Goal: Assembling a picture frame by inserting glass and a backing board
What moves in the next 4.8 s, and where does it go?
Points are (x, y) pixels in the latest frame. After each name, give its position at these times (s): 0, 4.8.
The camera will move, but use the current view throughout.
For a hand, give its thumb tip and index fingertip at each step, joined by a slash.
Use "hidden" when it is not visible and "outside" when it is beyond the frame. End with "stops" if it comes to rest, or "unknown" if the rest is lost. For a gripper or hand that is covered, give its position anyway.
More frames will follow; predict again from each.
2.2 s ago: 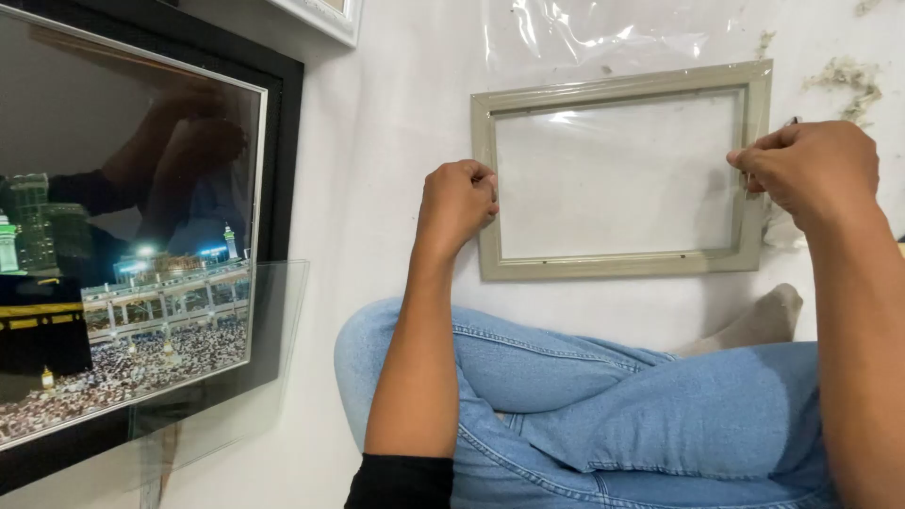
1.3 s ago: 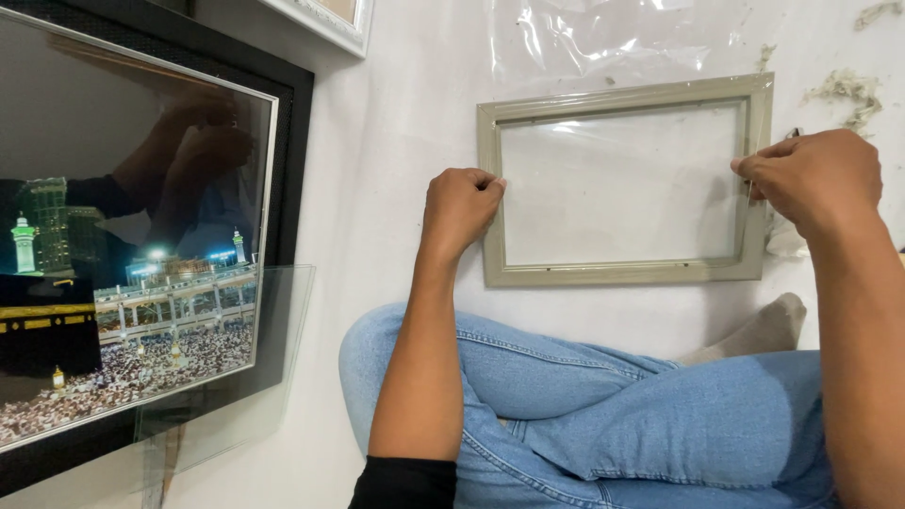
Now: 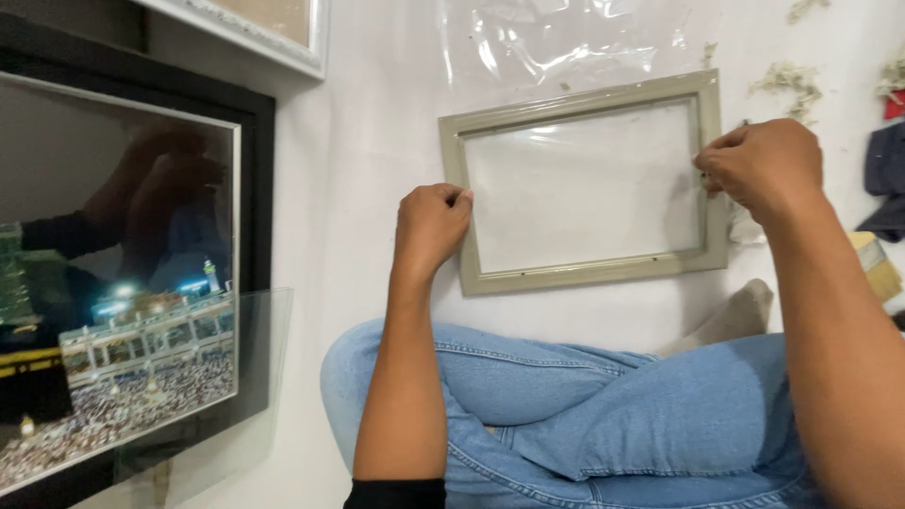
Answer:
clear glass pane: (584, 188) outside
right hand: (708, 163)/(709, 171) outside

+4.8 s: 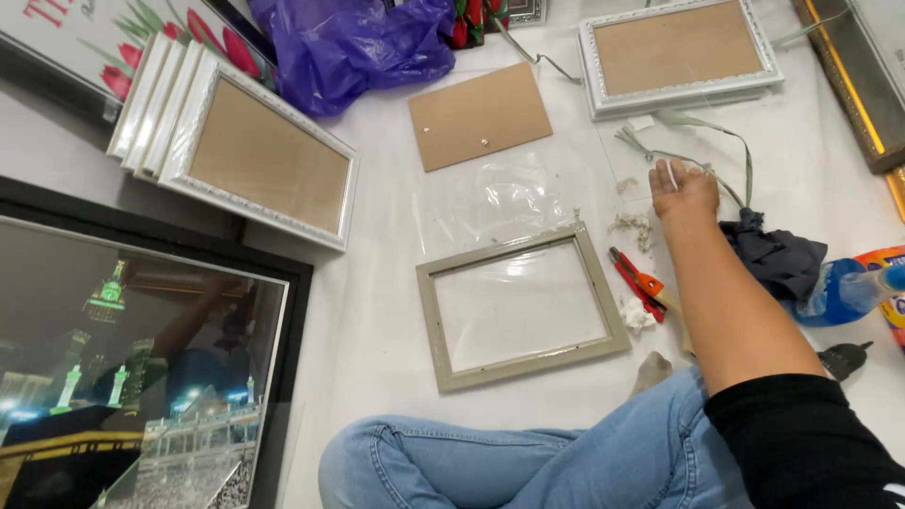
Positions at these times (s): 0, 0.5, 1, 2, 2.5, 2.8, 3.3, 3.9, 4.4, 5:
clear glass pane: (693, 163) (681, 163) (552, 217) stops
clear glass pane: hidden (236, 425) (402, 299) (486, 290) (492, 303) (490, 305) (495, 305) (501, 309) (496, 308) (494, 310)
right hand: (710, 174)/(698, 171) (696, 189)/(679, 187) (617, 211)/(554, 204) (569, 251)/(572, 244) (574, 279)/(579, 276) (572, 285)/(579, 288) (569, 286)/(584, 287) (575, 287)/(586, 287) (568, 282)/(575, 262) (567, 273)/(563, 270)

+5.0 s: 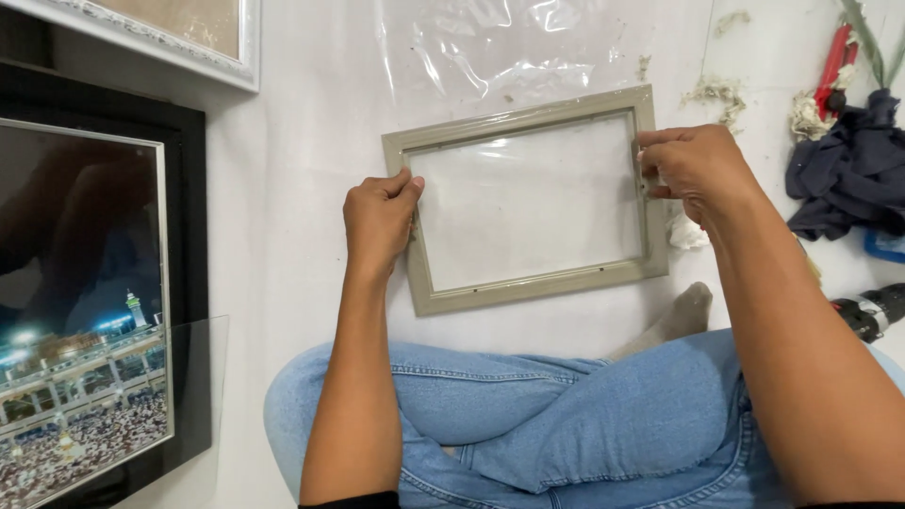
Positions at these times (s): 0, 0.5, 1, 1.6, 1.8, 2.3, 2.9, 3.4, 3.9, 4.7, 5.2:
beige picture frame with loose plastic wrap: (529, 202) (529, 202) (529, 202) (548, 211) (550, 210) (548, 210) (530, 215) (539, 214) (539, 213) (543, 210) (528, 218)
clear glass pane: (529, 202) (527, 203) (530, 199) (543, 212) (545, 212) (544, 211) (532, 215) (538, 214) (537, 214) (540, 212) (528, 219)
left hand: (418, 182)/(411, 180) (423, 192)/(416, 182) (403, 178)/(379, 173) (407, 201)/(397, 185) (409, 201)/(406, 189) (409, 198)/(405, 185) (413, 193)/(404, 186) (409, 199)/(400, 186) (409, 202)/(400, 185) (412, 212)/(406, 202) (412, 206)/(409, 194)
right hand: (646, 154)/(634, 146) (640, 156)/(637, 147) (628, 146)/(664, 122) (649, 122)/(656, 125) (651, 121)/(658, 124) (651, 128)/(654, 134) (638, 139)/(642, 127) (639, 127)/(639, 131) (645, 132)/(640, 131) (656, 131)/(647, 118) (646, 148)/(633, 137)

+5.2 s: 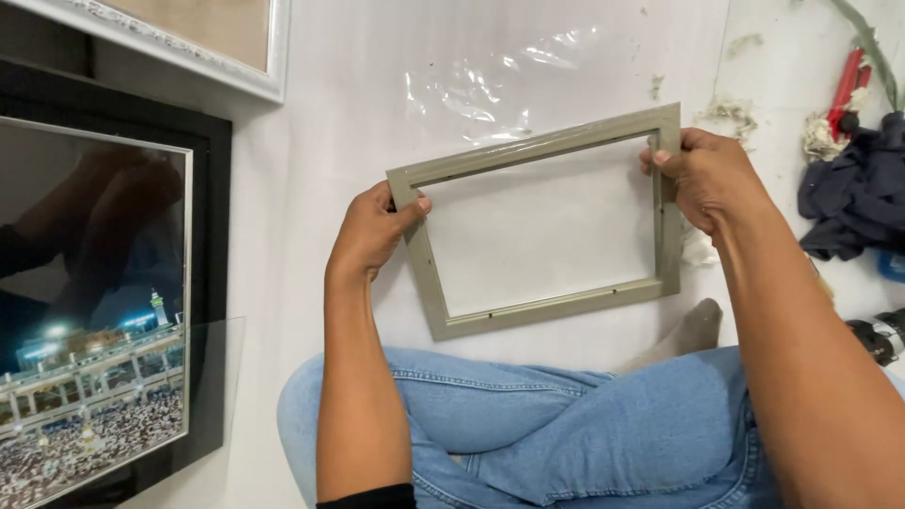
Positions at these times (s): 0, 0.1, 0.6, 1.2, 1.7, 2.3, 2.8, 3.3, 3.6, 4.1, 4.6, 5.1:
beige picture frame with loose plastic wrap: (540, 223) (540, 223) (545, 223) (543, 222) (543, 226) (542, 223) (546, 217) (534, 219) (535, 219) (525, 192) (525, 183) (522, 173)
clear glass pane: (540, 225) (540, 225) (545, 223) (542, 224) (542, 228) (542, 224) (544, 218) (534, 219) (535, 219) (525, 192) (525, 183) (520, 175)
left hand: (425, 209)/(422, 196) (428, 206)/(423, 197) (429, 204)/(425, 193) (424, 202)/(420, 192) (436, 194)/(424, 192) (444, 193)/(431, 184) (436, 190)/(422, 183) (435, 186)/(416, 189) (435, 185)/(404, 209) (402, 171)/(386, 184) (396, 168)/(382, 180) (392, 164)/(386, 162)
right hand: (663, 156)/(651, 145) (663, 154)/(650, 144) (659, 139)/(653, 148) (647, 145)/(647, 136) (643, 152)/(650, 137) (645, 158)/(653, 135) (644, 160)/(651, 123) (647, 195)/(653, 133) (653, 203)/(654, 132) (639, 182)/(644, 109) (645, 168)/(643, 124) (648, 151)/(650, 122)

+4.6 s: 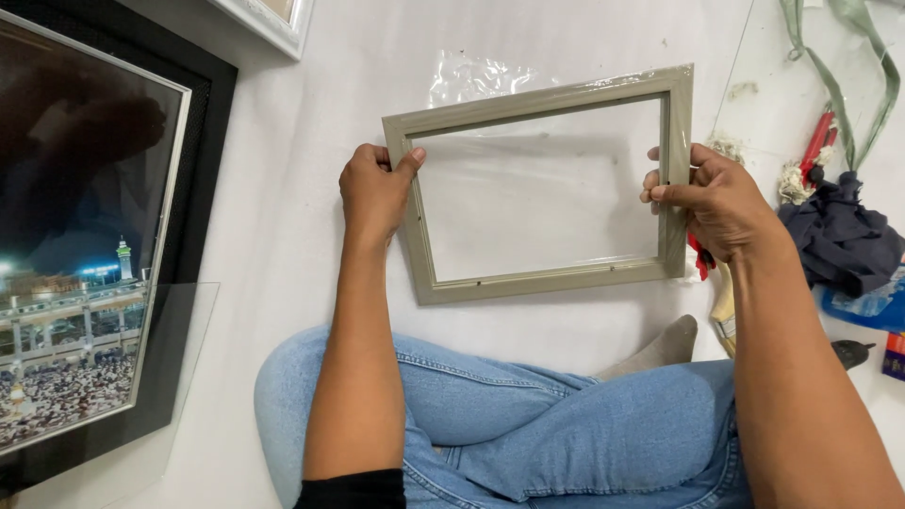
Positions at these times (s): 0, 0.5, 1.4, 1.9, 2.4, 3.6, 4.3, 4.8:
left hand: (419, 155)/(398, 166) (425, 148)/(414, 146) (422, 139)/(419, 139) (424, 138)/(420, 140) (427, 142)/(412, 137) (432, 146)/(412, 132) (430, 147)/(422, 139) (446, 156)/(436, 155)
right hand: (657, 193)/(657, 152) (660, 178)/(662, 152) (662, 184)/(660, 149) (662, 186)/(659, 151) (652, 184)/(649, 161) (640, 185)/(648, 173) (643, 174)/(647, 161) (677, 154)/(677, 157)

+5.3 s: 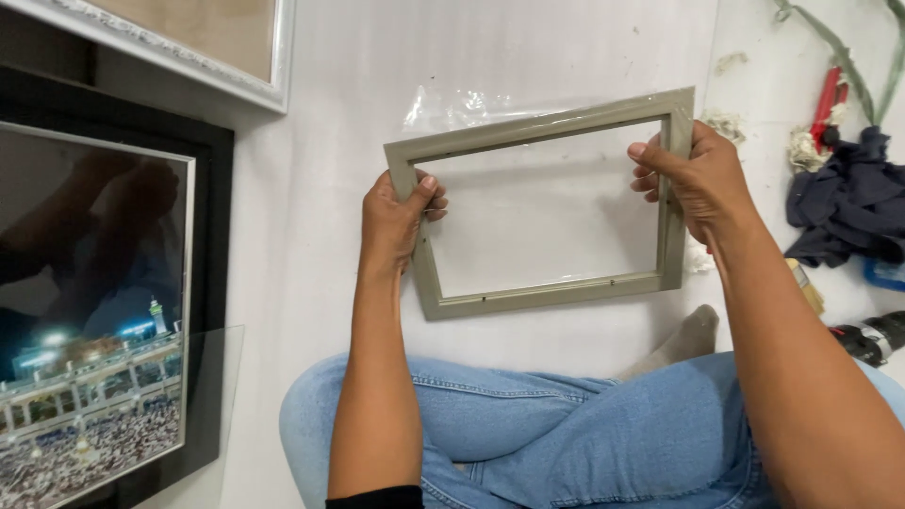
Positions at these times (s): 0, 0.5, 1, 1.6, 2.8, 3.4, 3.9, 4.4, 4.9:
beige picture frame with loose plastic wrap: (546, 209) (548, 209) (552, 220) (548, 228) (523, 199) (542, 185) (543, 180) (532, 173) (531, 172)
clear glass pane: (546, 211) (546, 211) (549, 221) (546, 228) (523, 199) (540, 185) (542, 180) (532, 173) (531, 172)
left hand: (431, 179)/(424, 179) (442, 172)/(425, 188) (437, 174)/(422, 187) (435, 175)/(429, 192) (392, 168)/(394, 171) (406, 182)/(400, 196) (422, 202)/(386, 184) (441, 243)/(404, 231) (441, 238)/(407, 231)
right hand: (634, 147)/(656, 147) (633, 143)/(654, 132) (628, 141)/(641, 149) (632, 143)/(642, 158) (667, 157)/(657, 135) (664, 154)/(668, 124) (657, 159)/(664, 127) (635, 178)/(660, 134) (647, 182)/(671, 141)

